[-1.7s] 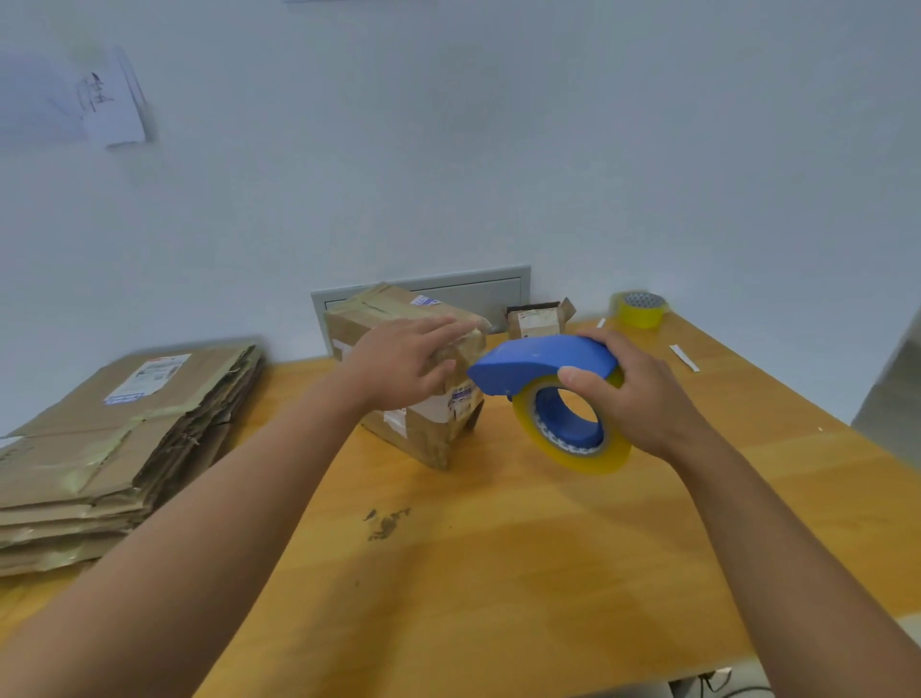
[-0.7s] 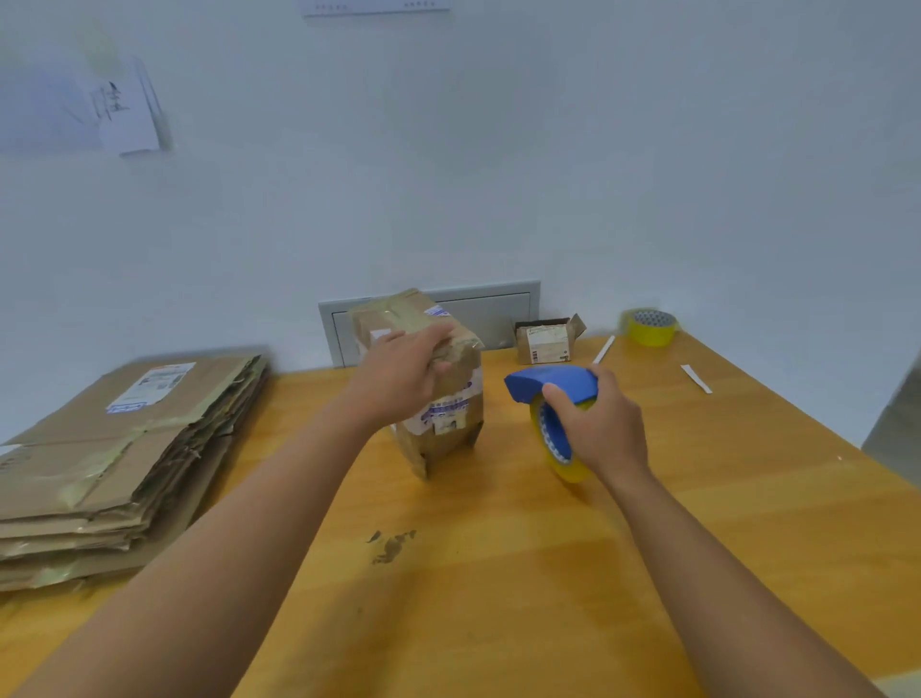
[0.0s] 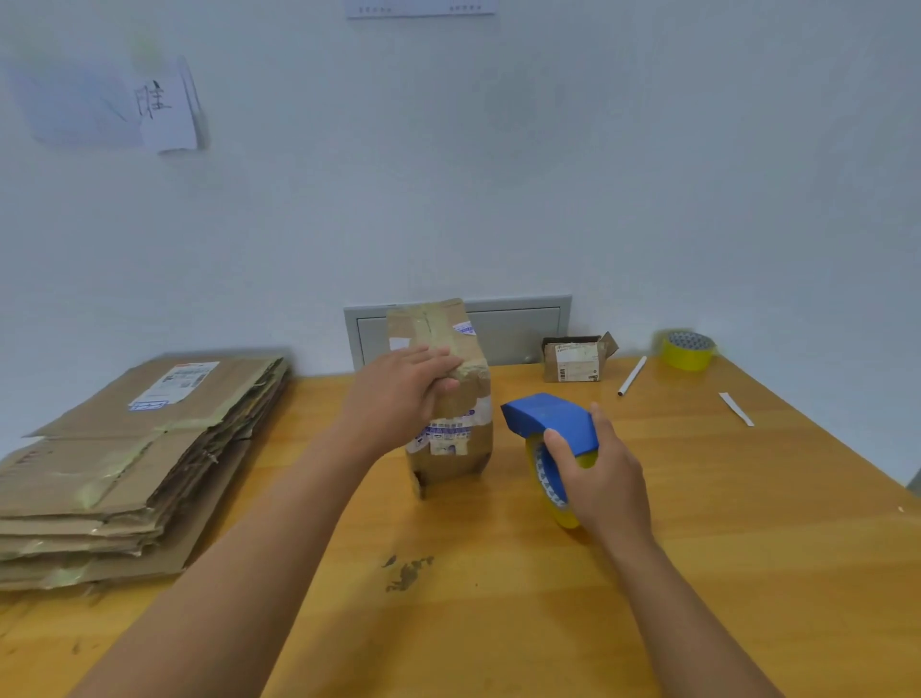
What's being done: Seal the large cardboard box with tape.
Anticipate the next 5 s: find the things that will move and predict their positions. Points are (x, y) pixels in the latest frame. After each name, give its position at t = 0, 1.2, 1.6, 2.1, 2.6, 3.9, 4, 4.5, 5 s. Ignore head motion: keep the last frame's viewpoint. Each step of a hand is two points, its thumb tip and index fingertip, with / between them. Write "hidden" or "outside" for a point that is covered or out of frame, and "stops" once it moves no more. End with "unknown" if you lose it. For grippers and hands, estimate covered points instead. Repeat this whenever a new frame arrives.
large brown cardboard box: (443, 393) (434, 408) (427, 413) (427, 413) (427, 413) (427, 413) (427, 413) (426, 409) (428, 397)
blue tape dispenser with yellowish tape roll: (555, 452) (573, 384) (525, 321) (500, 327) (503, 341) (560, 374) (562, 376) (554, 387) (533, 389)
left hand: (451, 376)/(458, 353) (446, 403)/(447, 357) (392, 294)/(425, 325) (395, 302)/(419, 318) (406, 331)/(414, 341) (375, 376)/(372, 367) (378, 378)/(377, 371) (385, 376)/(401, 362) (412, 401)/(402, 371)
right hand: (552, 430)/(594, 400) (580, 355)/(614, 319) (569, 262)/(555, 246) (541, 276)/(521, 262) (542, 292)/(524, 265) (577, 330)/(552, 306) (574, 333)/(553, 309) (570, 343)/(551, 324) (551, 345)/(537, 326)

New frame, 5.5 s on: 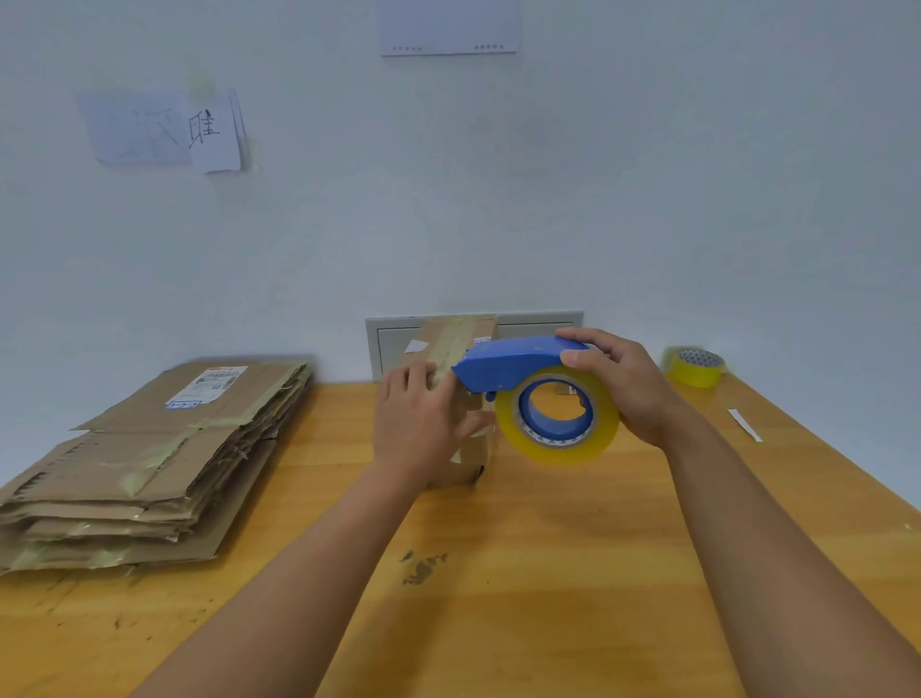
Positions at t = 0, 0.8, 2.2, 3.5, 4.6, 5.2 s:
blue tape dispenser with yellowish tape roll: (547, 396) (594, 395) (540, 445) stops
left hand: (486, 409)/(451, 391) (476, 418)/(460, 385) (474, 391)/(448, 377) (479, 386)/(450, 377) (456, 388)/(445, 363) (424, 381)/(432, 356)
right hand: (561, 353)/(553, 334) (572, 361)/(560, 337) (540, 425)/(569, 403) stops

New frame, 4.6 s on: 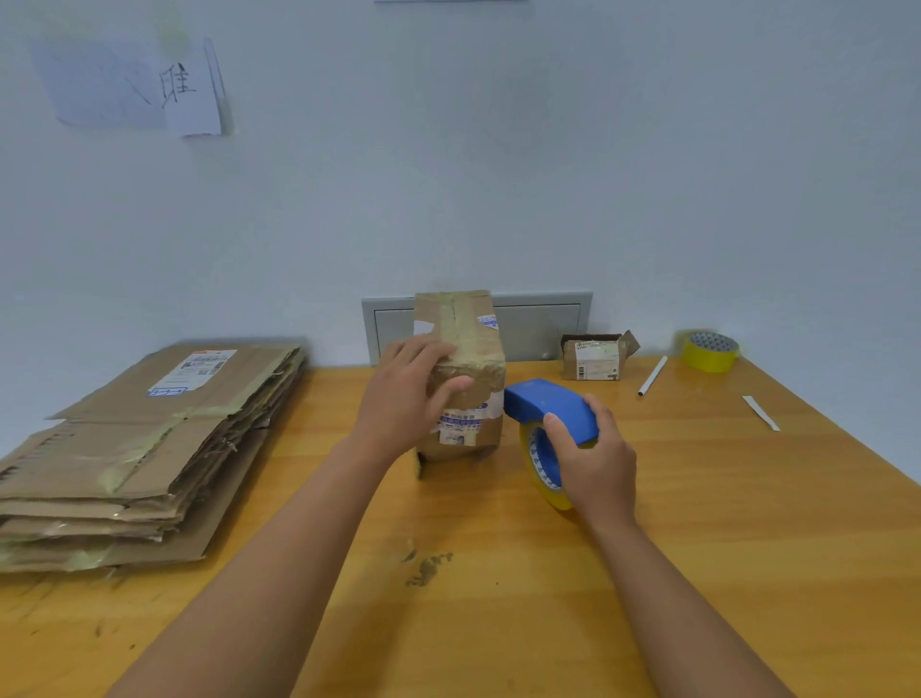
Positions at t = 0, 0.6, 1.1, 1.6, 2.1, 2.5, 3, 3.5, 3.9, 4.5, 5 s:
large brown cardboard box: (459, 380) (444, 377) (447, 377) (443, 376) (446, 371) (427, 377) (399, 379) (432, 382) (434, 391) (439, 400) (434, 402)
blue tape dispenser with yellowish tape roll: (554, 438) (550, 437) (552, 437) (550, 436) (550, 438) (553, 437) (558, 434) (557, 437) (554, 439) (564, 434) (556, 362)
left hand: (463, 376)/(450, 349) (428, 368)/(436, 341) (449, 369)/(444, 349) (449, 357)/(442, 348) (467, 356)/(432, 348) (432, 353)/(418, 331) (489, 370)/(451, 321) (437, 373)/(423, 349) (421, 381)/(426, 356) (426, 392)/(432, 357) (422, 314)/(434, 331)
right hand: (552, 414)/(585, 391) (553, 415)/(585, 393) (553, 415)/(585, 392) (553, 415)/(587, 392) (553, 415)/(586, 392) (555, 417)/(590, 395) (564, 412)/(596, 394) (562, 416)/(596, 396) (547, 424)/(590, 397) (559, 405)/(593, 381) (596, 318)/(584, 286)

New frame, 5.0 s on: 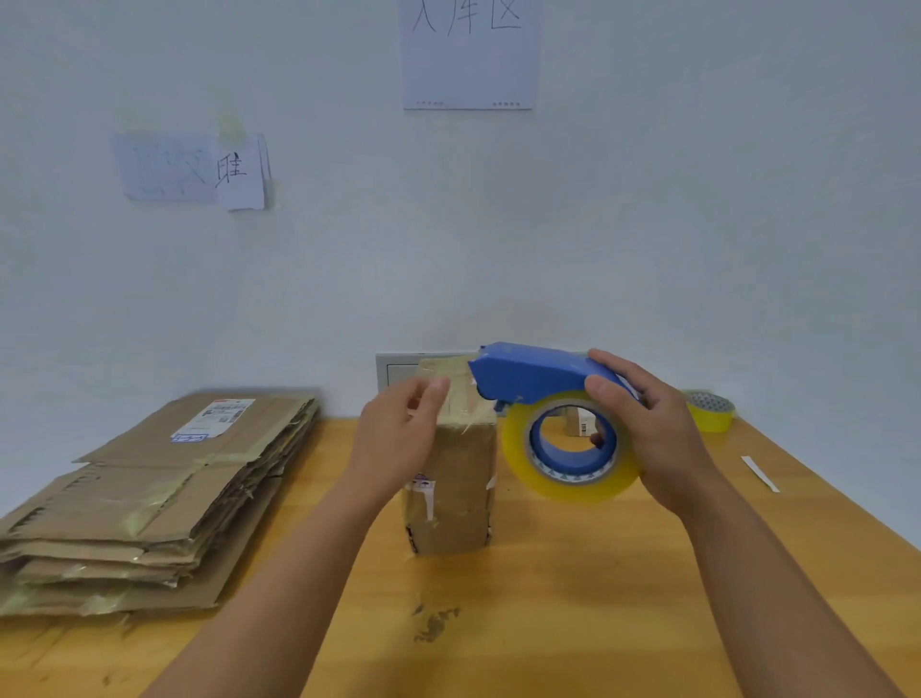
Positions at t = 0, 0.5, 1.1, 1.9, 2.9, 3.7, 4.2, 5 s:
blue tape dispenser with yellowish tape roll: (561, 420) (546, 409) (557, 419) (574, 425) (568, 435) (592, 449) (608, 483) (540, 491)
left hand: (442, 374)/(450, 389) (461, 389)/(461, 402) (406, 400)/(401, 410) (405, 403)/(398, 435) (480, 448)/(464, 429) (458, 433)/(450, 420) (457, 431)/(453, 411) (489, 413)/(463, 422)
right hand: (596, 382)/(585, 353) (579, 371)/(568, 341) (576, 381)/(560, 349) (578, 389)/(567, 364) (577, 396)/(567, 374) (605, 415)/(589, 384) (567, 443)/(569, 444) (535, 471)/(570, 450)

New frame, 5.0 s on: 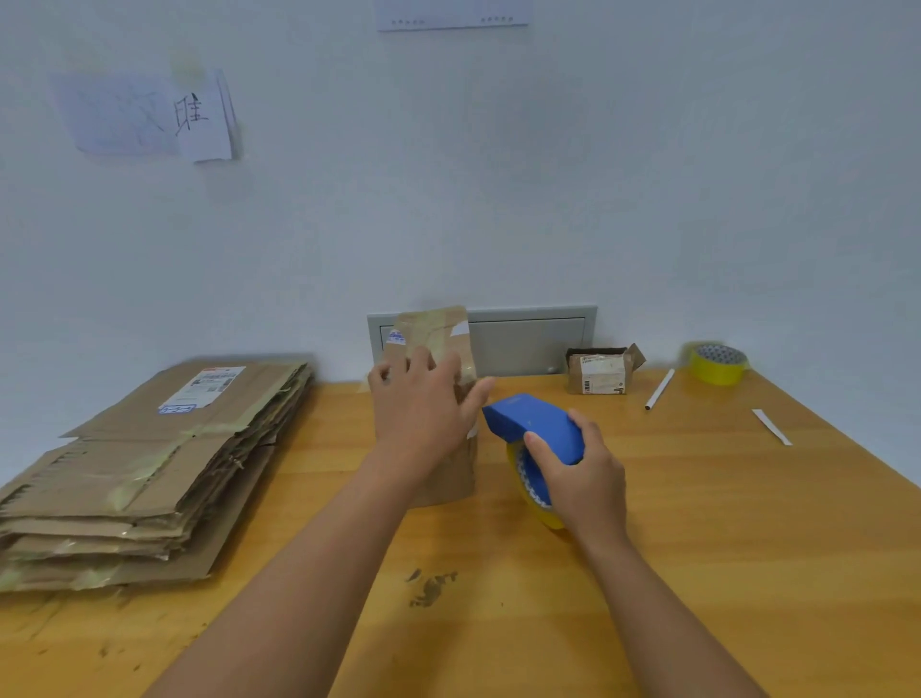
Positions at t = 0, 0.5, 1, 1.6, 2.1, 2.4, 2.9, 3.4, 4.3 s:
large brown cardboard box: (432, 404) (431, 406) (432, 406) (430, 406) (428, 406) (426, 406) (423, 407) (420, 406) (411, 404)
blue tape dispenser with yellowish tape roll: (538, 453) (538, 456) (536, 456) (534, 457) (535, 455) (534, 457) (572, 467) (582, 480) (559, 479)
left hand: (481, 374)/(454, 384) (455, 351)/(442, 390) (463, 363)/(455, 371) (469, 383)/(445, 383) (451, 375)/(441, 380) (430, 378)/(440, 374) (416, 377)/(412, 362) (408, 380)/(404, 366) (387, 381)/(396, 365)
right hand: (532, 433)/(570, 409) (533, 435)/(569, 410) (534, 435)/(567, 407) (533, 433)/(568, 407) (533, 435)/(569, 407) (534, 435)/(570, 409) (536, 466)/(564, 405) (529, 489)/(552, 441) (410, 384)/(408, 366)

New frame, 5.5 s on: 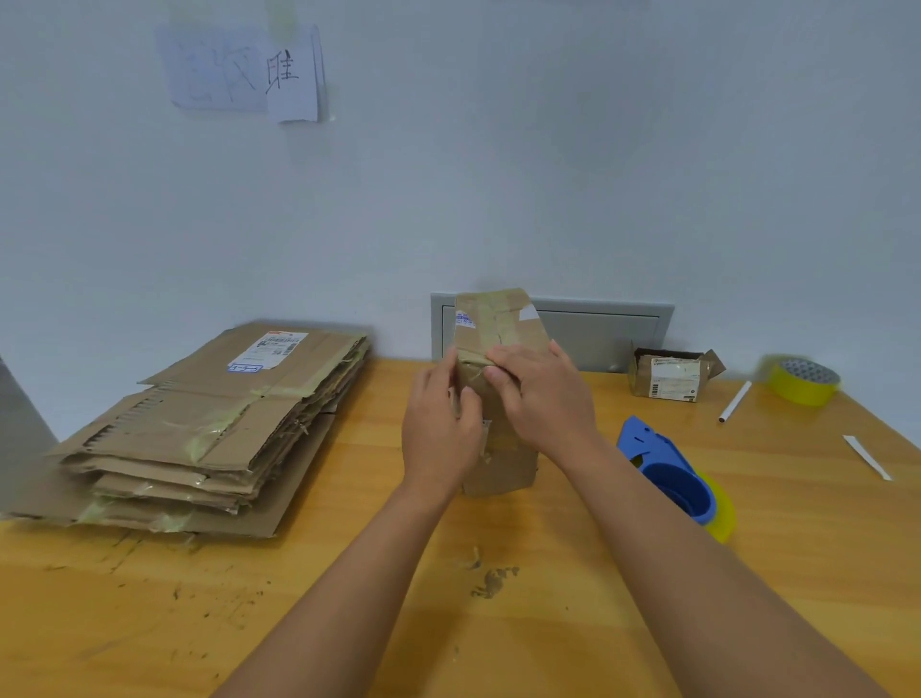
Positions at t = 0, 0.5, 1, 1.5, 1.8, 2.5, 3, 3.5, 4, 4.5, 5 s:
large brown cardboard box: (498, 390) (498, 390) (504, 391) (504, 389) (519, 384) (527, 397) (516, 391) (515, 341) (508, 398) (598, 331) outside
left hand: (463, 387)/(450, 343) (474, 361)/(475, 354) (496, 364)/(493, 365) (502, 372)/(501, 374) (524, 387)/(514, 388) (513, 413)/(475, 377) (515, 418)/(472, 359) (527, 417)/(481, 355) (490, 432)/(464, 395) (574, 376)/(543, 329) (912, 503)/(841, 434)
right hand: (491, 365)/(485, 354) (507, 365)/(494, 341) (525, 368)/(512, 351) (531, 377)/(523, 354) (534, 357)/(542, 342) (522, 354)/(609, 276) (529, 392)/(550, 355) (523, 390)/(594, 318) (514, 428)/(553, 379) (621, 368)/(647, 326) outside

